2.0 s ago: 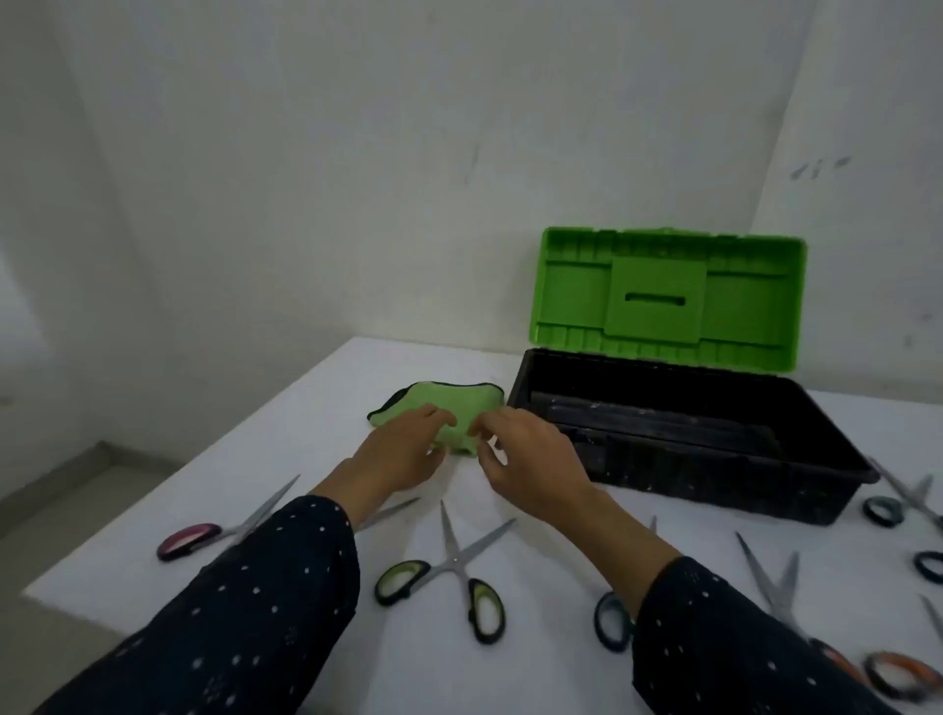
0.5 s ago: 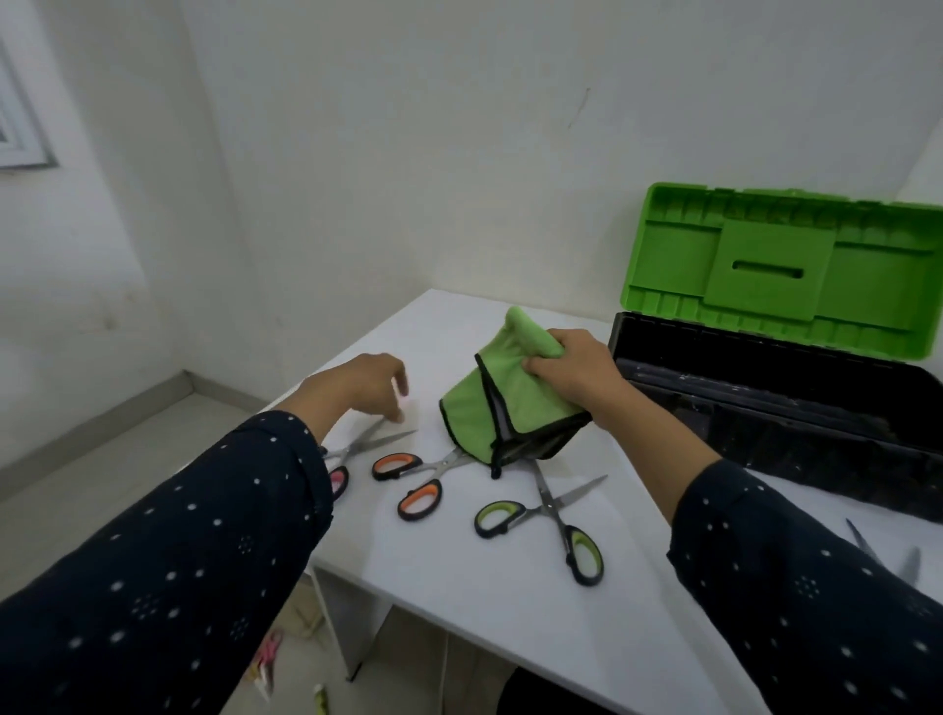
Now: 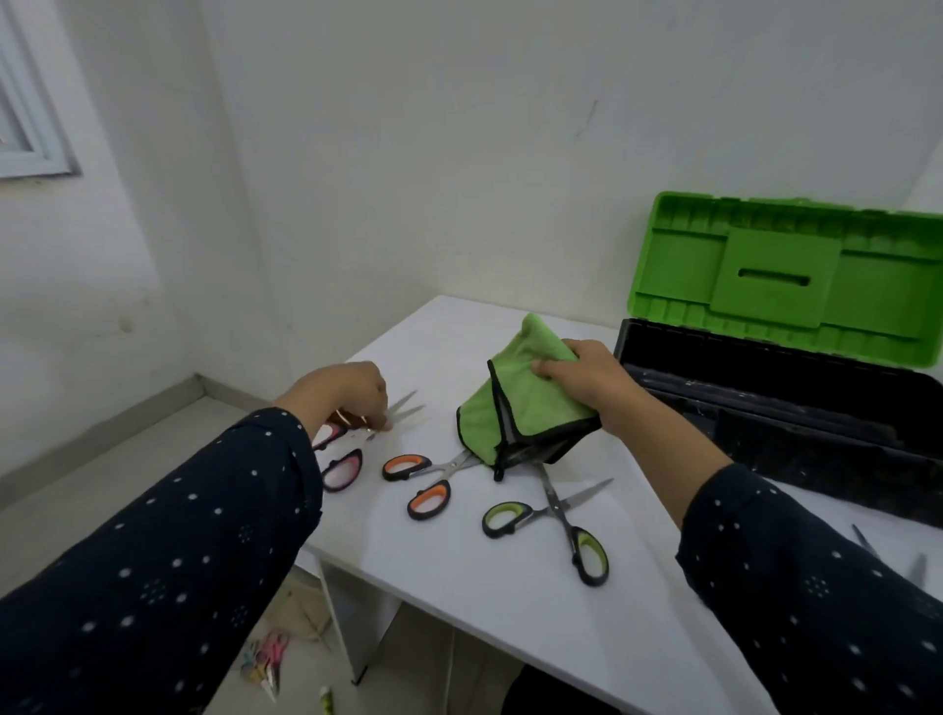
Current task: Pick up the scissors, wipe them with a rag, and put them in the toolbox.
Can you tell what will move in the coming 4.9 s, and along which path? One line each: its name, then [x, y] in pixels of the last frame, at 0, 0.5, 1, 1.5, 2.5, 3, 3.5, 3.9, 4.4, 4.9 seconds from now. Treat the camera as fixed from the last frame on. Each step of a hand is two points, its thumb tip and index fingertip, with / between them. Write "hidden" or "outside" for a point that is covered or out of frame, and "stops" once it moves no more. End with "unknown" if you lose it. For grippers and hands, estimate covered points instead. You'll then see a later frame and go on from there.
green rag with black trim: [523, 398] [630, 328] [828, 311] [846, 358] [896, 330] [886, 347] [831, 353] [891, 385] [831, 354] [860, 398]
pink and black handled scissors: [368, 427] [606, 306] [832, 296] [889, 267] [871, 240] [889, 262] [874, 263] [843, 248] [864, 260] [832, 267]
left hand: [386, 427]/[376, 415] [624, 300]/[605, 286] [792, 331]/[779, 326] [849, 300]/[821, 290] [810, 250]/[811, 242] [828, 272]/[824, 256] [820, 270]/[816, 258] [787, 257]/[789, 245] [814, 265]/[813, 253] [775, 277]/[781, 269]
right hand: [532, 361]/[538, 351] [638, 266]/[648, 270] [833, 264]/[835, 265] [840, 327]/[827, 319] [934, 278]/[917, 272] outside/[890, 289] [834, 299]/[823, 299] [896, 318]/[883, 323] [853, 275]/[829, 288] [886, 322]/[850, 341]

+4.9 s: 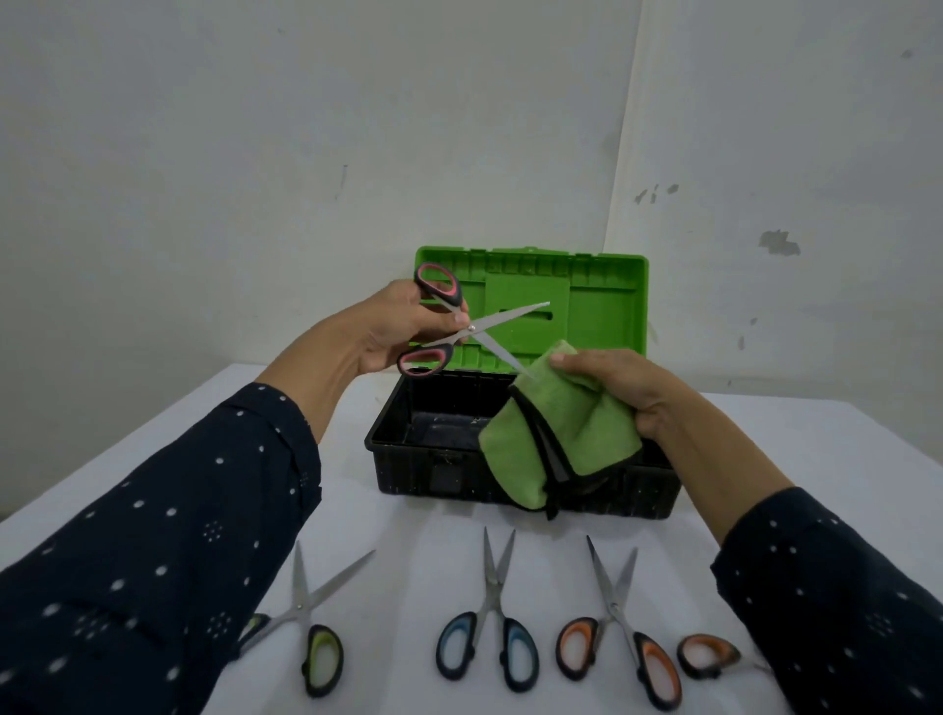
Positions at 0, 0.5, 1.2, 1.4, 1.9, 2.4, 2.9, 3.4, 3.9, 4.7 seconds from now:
green rag with black trim: [560, 425] [553, 400] [546, 418] [575, 417] [549, 379] [582, 399] [553, 370] [545, 376] [567, 391] [570, 361]
pink and black handled scissors: [471, 327] [493, 358] [502, 352] [485, 344] [491, 343] [472, 333] [494, 306] [492, 305] [492, 316] [530, 333]
left hand: [467, 331]/[467, 324] [494, 350]/[502, 331] [500, 343]/[506, 325] [483, 338]/[488, 322] [488, 336]/[494, 317] [464, 326]/[462, 312] [484, 305]/[481, 297] [485, 305]/[482, 297] [483, 315]/[480, 307] [505, 349]/[505, 334]
right hand: [551, 361]/[548, 376] [520, 323]/[514, 339] [510, 359]/[512, 361] [543, 361]/[543, 363] [498, 319]/[501, 327] [566, 332]/[583, 338] [508, 299]/[532, 298] [510, 325]/[504, 318] [532, 333]/[532, 327] [553, 300]/[565, 305]

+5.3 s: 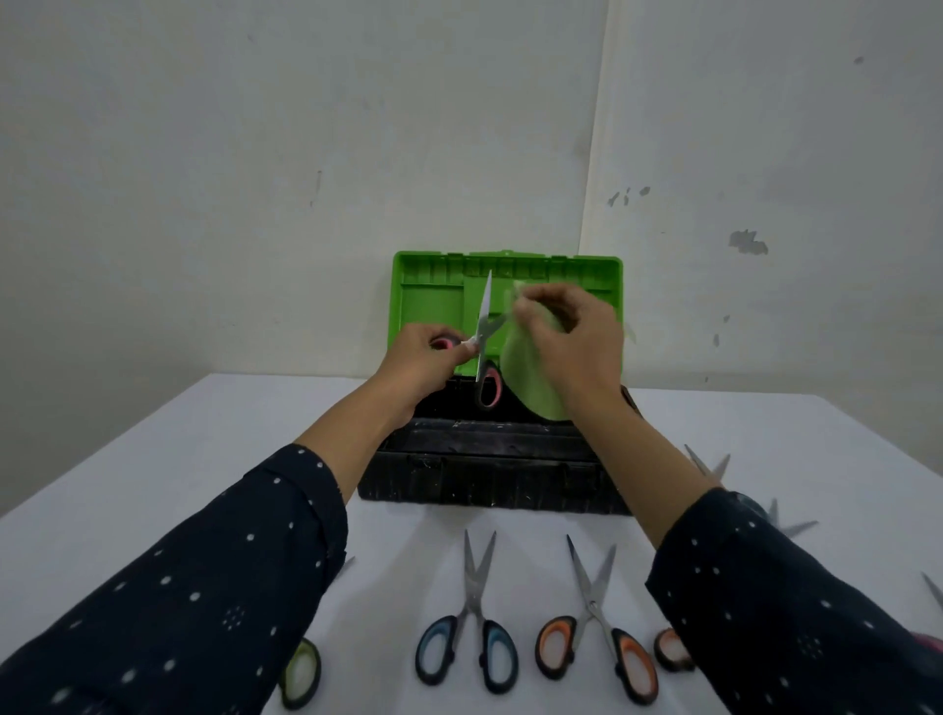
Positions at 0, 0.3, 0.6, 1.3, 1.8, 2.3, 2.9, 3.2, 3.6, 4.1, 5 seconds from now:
green rag with black trim: [530, 361] [516, 348] [537, 372] [547, 368] [521, 404] [554, 339] [563, 391] [558, 318] [543, 396] [553, 410] [526, 406]
pink and black handled scissors: [480, 338] [487, 315] [491, 317] [485, 321] [482, 321] [496, 338] [441, 345] [462, 367] [456, 374] [469, 372] [472, 325]
left hand: [474, 345]/[473, 350] [474, 319]/[481, 339] [484, 314]/[490, 335] [474, 323]/[481, 338] [478, 333]/[479, 338] [489, 350]/[482, 356] [437, 326]/[449, 332] [466, 344]/[473, 336] [465, 343]/[472, 341] [471, 342]/[474, 339] [454, 314]/[448, 314]
right hand: [518, 305]/[520, 296] [480, 343]/[476, 331] [507, 327]/[531, 314] [527, 302]/[558, 293] [485, 359]/[505, 337] [551, 289]/[552, 291] [560, 329]/[580, 329] [525, 281]/[547, 266] [479, 376]/[493, 365] [490, 383]/[509, 371] [503, 343]/[505, 293]

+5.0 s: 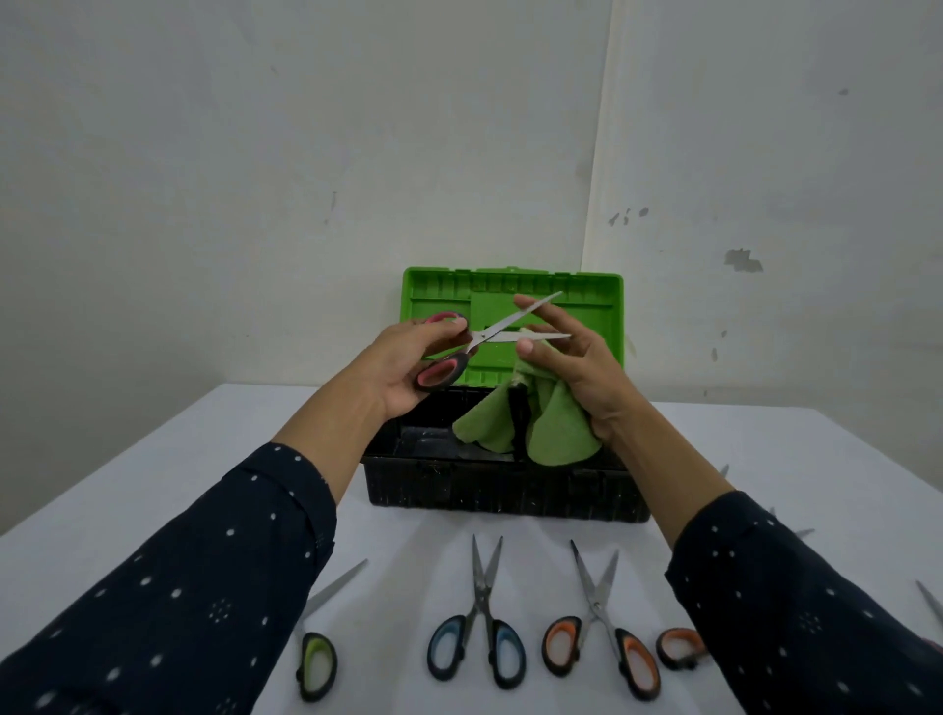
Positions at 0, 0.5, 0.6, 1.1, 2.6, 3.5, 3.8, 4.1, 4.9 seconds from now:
green rag with black trim: [533, 413] [545, 404] [556, 415] [561, 434] [506, 401] [344, 558] [336, 553] [323, 521] [454, 408]
pink and black handled scissors: [480, 338] [500, 339] [488, 335] [458, 376] [442, 440] stops
orange and black handled scissors: hidden hidden hidden hidden hidden [144, 614] [141, 580] [173, 460] [384, 331]
left hand: [465, 326]/[459, 326] [489, 382]/[484, 339] [478, 375]/[470, 336] [454, 408]/[447, 376] [426, 387]/[428, 375] [187, 613]/[162, 576] [187, 573]/[171, 567] [237, 459]/[230, 450] [416, 336]/[412, 337]
right hand: [512, 354]/[513, 307] [535, 335]/[530, 318] [522, 362]/[528, 349] [517, 397]/[527, 377] [495, 357]/[493, 343] [307, 503]/[309, 492] [297, 496]/[302, 485] [304, 443]/[309, 432] [441, 364]/[466, 335]

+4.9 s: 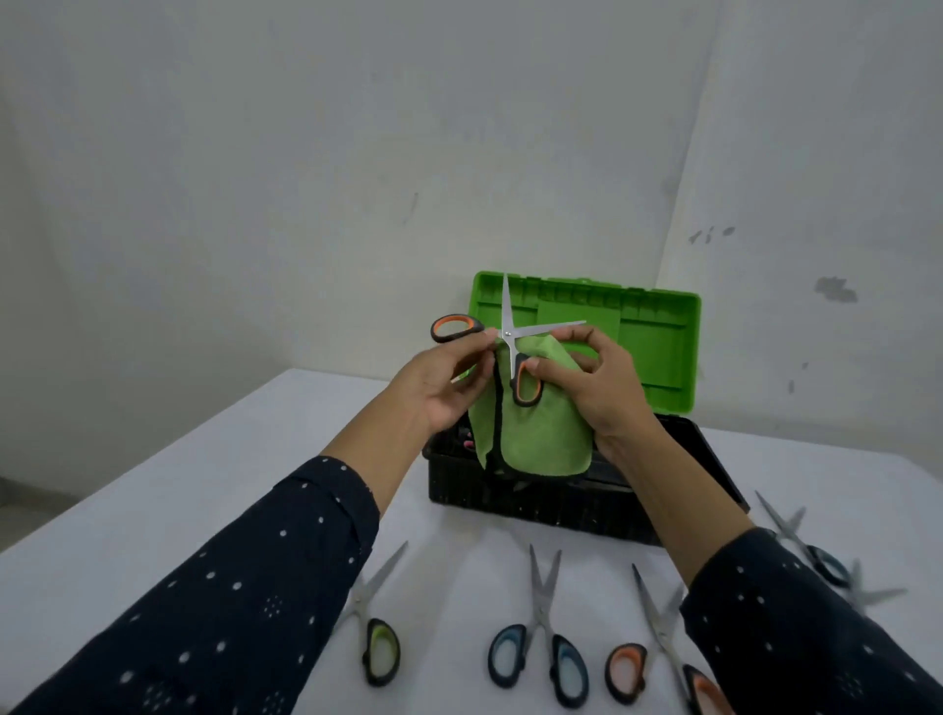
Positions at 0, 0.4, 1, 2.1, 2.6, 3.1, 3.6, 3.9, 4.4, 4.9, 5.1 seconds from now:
green rag with black trim: [533, 416] [581, 402] [590, 400] [608, 413] [578, 425] [605, 396] [564, 404] [581, 432] [596, 370] [561, 410] [580, 398]
orange and black handled scissors: [508, 335] [508, 335] [517, 355] [510, 358] [507, 355] [496, 366] [503, 363] [505, 348] [509, 358] [503, 367] [499, 374]
left hand: [501, 341]/[496, 341] [507, 338]/[502, 333] [516, 357]/[510, 348] [510, 357]/[506, 352] [505, 358]/[501, 350] [499, 370]/[497, 371] [509, 362]/[505, 365] [506, 349]/[505, 352] [507, 364]/[508, 365] [494, 367]/[501, 367] [494, 374]/[499, 375]
right hand: [525, 370]/[551, 344] [616, 338]/[617, 350] [549, 361]/[551, 350] [567, 365]/[564, 351] [546, 374]/[546, 367] [579, 324]/[585, 317] [536, 364]/[531, 346] [569, 379]/[571, 371] [526, 361]/[529, 349] [547, 364]/[541, 347] [562, 348]/[559, 327]

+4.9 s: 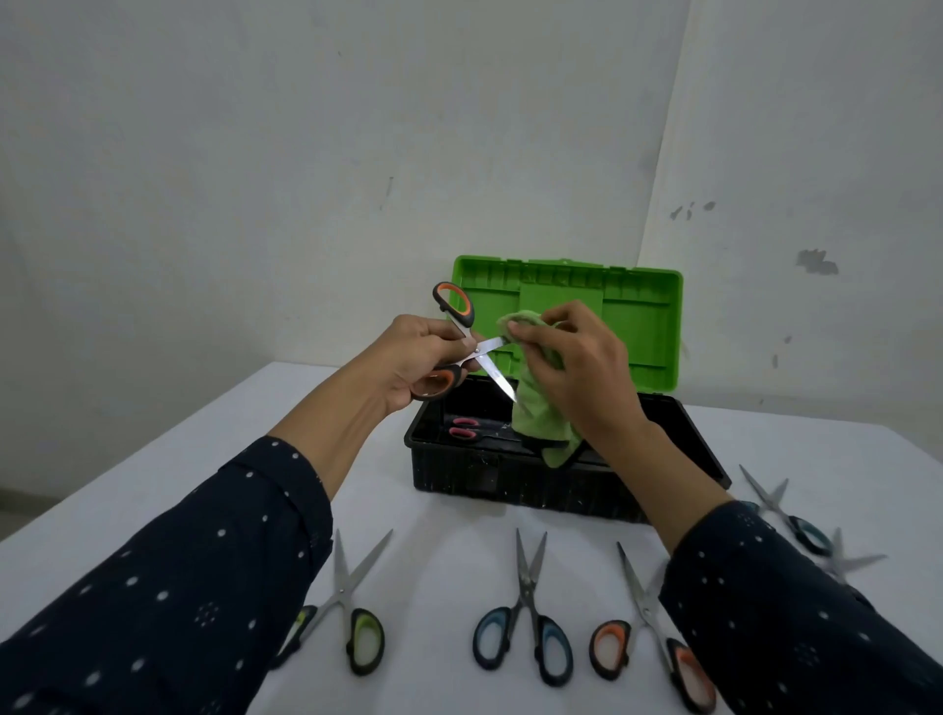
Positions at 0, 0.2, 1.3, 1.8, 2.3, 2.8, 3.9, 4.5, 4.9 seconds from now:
green rag with black trim: [539, 392] [558, 379] [549, 448] [537, 402] [544, 439] [550, 423] [601, 389] [558, 414] [532, 408]
orange and black handled scissors: [479, 351] [476, 358] [460, 343] [484, 350] [471, 345] [475, 351] [473, 356] [473, 345] [484, 353]
left hand: [470, 352]/[477, 351] [471, 359]/[475, 359] [451, 340]/[462, 342] [481, 343]/[484, 355] [462, 343]/[474, 344] [466, 344]/[469, 346] [474, 356]/[467, 364] [470, 349]/[476, 355] [476, 355]/[481, 364]
right hand: [524, 346]/[517, 329] [538, 329]/[534, 308] [518, 411]/[503, 393] [520, 358]/[505, 339] [509, 390]/[497, 369] [521, 387]/[520, 366] [571, 323]/[573, 304] [546, 352]/[545, 333] [527, 352]/[519, 334]

